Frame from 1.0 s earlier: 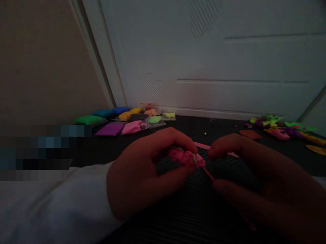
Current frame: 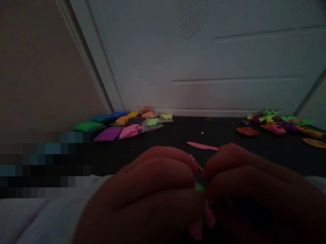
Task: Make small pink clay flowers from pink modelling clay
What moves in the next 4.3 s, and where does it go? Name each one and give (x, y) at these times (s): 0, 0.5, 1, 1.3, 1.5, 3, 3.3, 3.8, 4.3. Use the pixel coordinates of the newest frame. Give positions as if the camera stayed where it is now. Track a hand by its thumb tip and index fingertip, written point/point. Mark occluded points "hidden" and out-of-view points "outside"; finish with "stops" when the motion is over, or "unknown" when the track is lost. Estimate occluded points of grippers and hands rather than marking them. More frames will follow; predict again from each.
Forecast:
pink clay flower bouquet: (201, 211) (193, 201) (193, 205) (196, 214) hidden (183, 161) (179, 150) (183, 162) (185, 162)
left hand: (193, 218)/(208, 231) (193, 205)/(202, 203) (191, 238)/outside unknown
right hand: (210, 211)/(207, 201) (214, 210)/(208, 191) (237, 224)/(212, 208) (225, 211)/(214, 202) (227, 193)/(216, 189) (212, 165)/(204, 165) (206, 183)/(205, 188) (212, 167)/(208, 170) (211, 166)/(207, 169)

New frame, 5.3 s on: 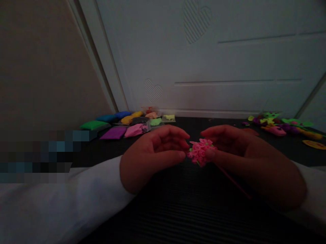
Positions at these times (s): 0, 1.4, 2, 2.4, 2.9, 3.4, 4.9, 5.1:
left hand: (188, 154)/(189, 138) (188, 156)/(192, 146) (192, 155)/(190, 141) (191, 156)/(190, 136) stops
right hand: (204, 154)/(202, 138) (202, 147)/(199, 139) (201, 151)/(200, 144) (198, 154)/(198, 145) (203, 160)/(201, 145) (204, 154)/(202, 145) stops

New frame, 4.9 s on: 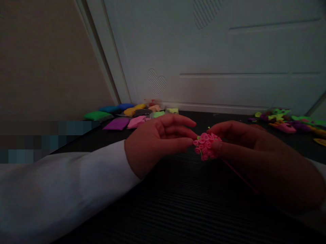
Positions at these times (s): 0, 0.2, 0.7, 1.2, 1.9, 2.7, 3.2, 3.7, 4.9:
left hand: (195, 144)/(196, 126) (195, 145)/(195, 128) (191, 144)/(191, 128) (192, 147)/(193, 133) (194, 149)/(193, 133) (193, 144)/(193, 130) (193, 148)/(195, 132) (194, 150)/(196, 135) (193, 150)/(195, 135)

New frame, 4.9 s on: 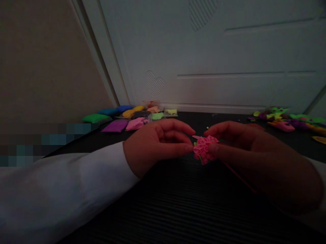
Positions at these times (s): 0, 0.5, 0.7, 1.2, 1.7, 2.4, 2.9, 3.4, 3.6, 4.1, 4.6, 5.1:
pink clay flower bouquet: (206, 149) (205, 146) (202, 150) (194, 143) (185, 141) (202, 156) (211, 152) (210, 153) (212, 153) (213, 153) (216, 153) (216, 151)
left hand: (193, 150)/(194, 135) (198, 157)/(198, 125) (204, 163)/(202, 127) (195, 145)/(194, 123) (186, 142)/(184, 120) (202, 162)/(203, 119) (207, 158)/(205, 116) (199, 161)/(211, 122) (200, 161)/(215, 130) (199, 157)/(217, 134) (199, 157)/(219, 131) (199, 159)/(220, 133)
right hand: (205, 146)/(205, 139) (206, 150)/(205, 135) (204, 152)/(202, 140) (217, 134)/(209, 132) (217, 162)/(209, 162) (204, 167)/(202, 152) (213, 161)/(207, 154) (213, 161)/(207, 153) (215, 162)/(208, 153) (213, 164)/(206, 146) stops

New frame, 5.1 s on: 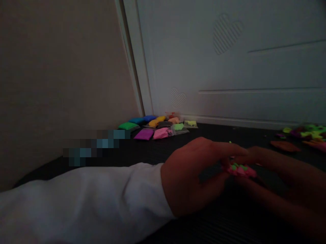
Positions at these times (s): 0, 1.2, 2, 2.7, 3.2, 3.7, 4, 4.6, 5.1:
pink clay flower bouquet: (241, 171) (245, 172) (244, 172) (237, 166) (237, 169) (233, 169) (228, 171) (213, 160) (217, 161)
pink plastic clay knife: (233, 158) (233, 158) (233, 158) (233, 158) (233, 158) (233, 158) (233, 158) (233, 158) (241, 156)
left hand: (224, 177)/(246, 155) (221, 177)/(257, 163) (218, 179)/(257, 157) (221, 175)/(233, 139) (225, 176)/(231, 139) (230, 182)/(226, 138) (228, 179)/(225, 140) (214, 163)/(209, 135) (214, 160)/(210, 136)
right hand: (238, 181)/(232, 164) (246, 183)/(238, 171) (245, 184)/(238, 172) (235, 173)/(231, 166) (233, 171)/(230, 172) (231, 171)/(229, 176) (231, 166)/(230, 180) (258, 145)/(251, 144) (256, 158)/(252, 160)

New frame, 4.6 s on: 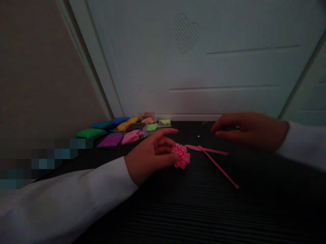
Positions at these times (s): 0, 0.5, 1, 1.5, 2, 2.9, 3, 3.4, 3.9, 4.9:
pink clay flower bouquet: (180, 156) (184, 155) (182, 155) (184, 154) (188, 156) (199, 153) (197, 153) (197, 153) (196, 151) (195, 150)
pink plastic clay knife: (207, 150) (206, 147) (206, 147) (207, 144) (211, 141) (206, 138) (207, 138) (206, 135) hidden hidden
left hand: (181, 158)/(177, 133) (181, 156)/(179, 133) (185, 169)/(179, 133) (183, 166)/(184, 133) (184, 168)/(189, 134) (197, 164)/(200, 134) (196, 166)/(200, 134) (194, 167)/(193, 132) (191, 160)/(194, 134) (190, 147)/(191, 132)
right hand: (216, 136)/(213, 136) (218, 147)/(216, 149) (213, 146)/(215, 148) (211, 152)/(210, 150) (216, 143)/(215, 144) (216, 143)/(208, 142) (215, 143)/(208, 144) (210, 140)/(204, 141) (206, 138)/(200, 140) (198, 156)/(190, 134)

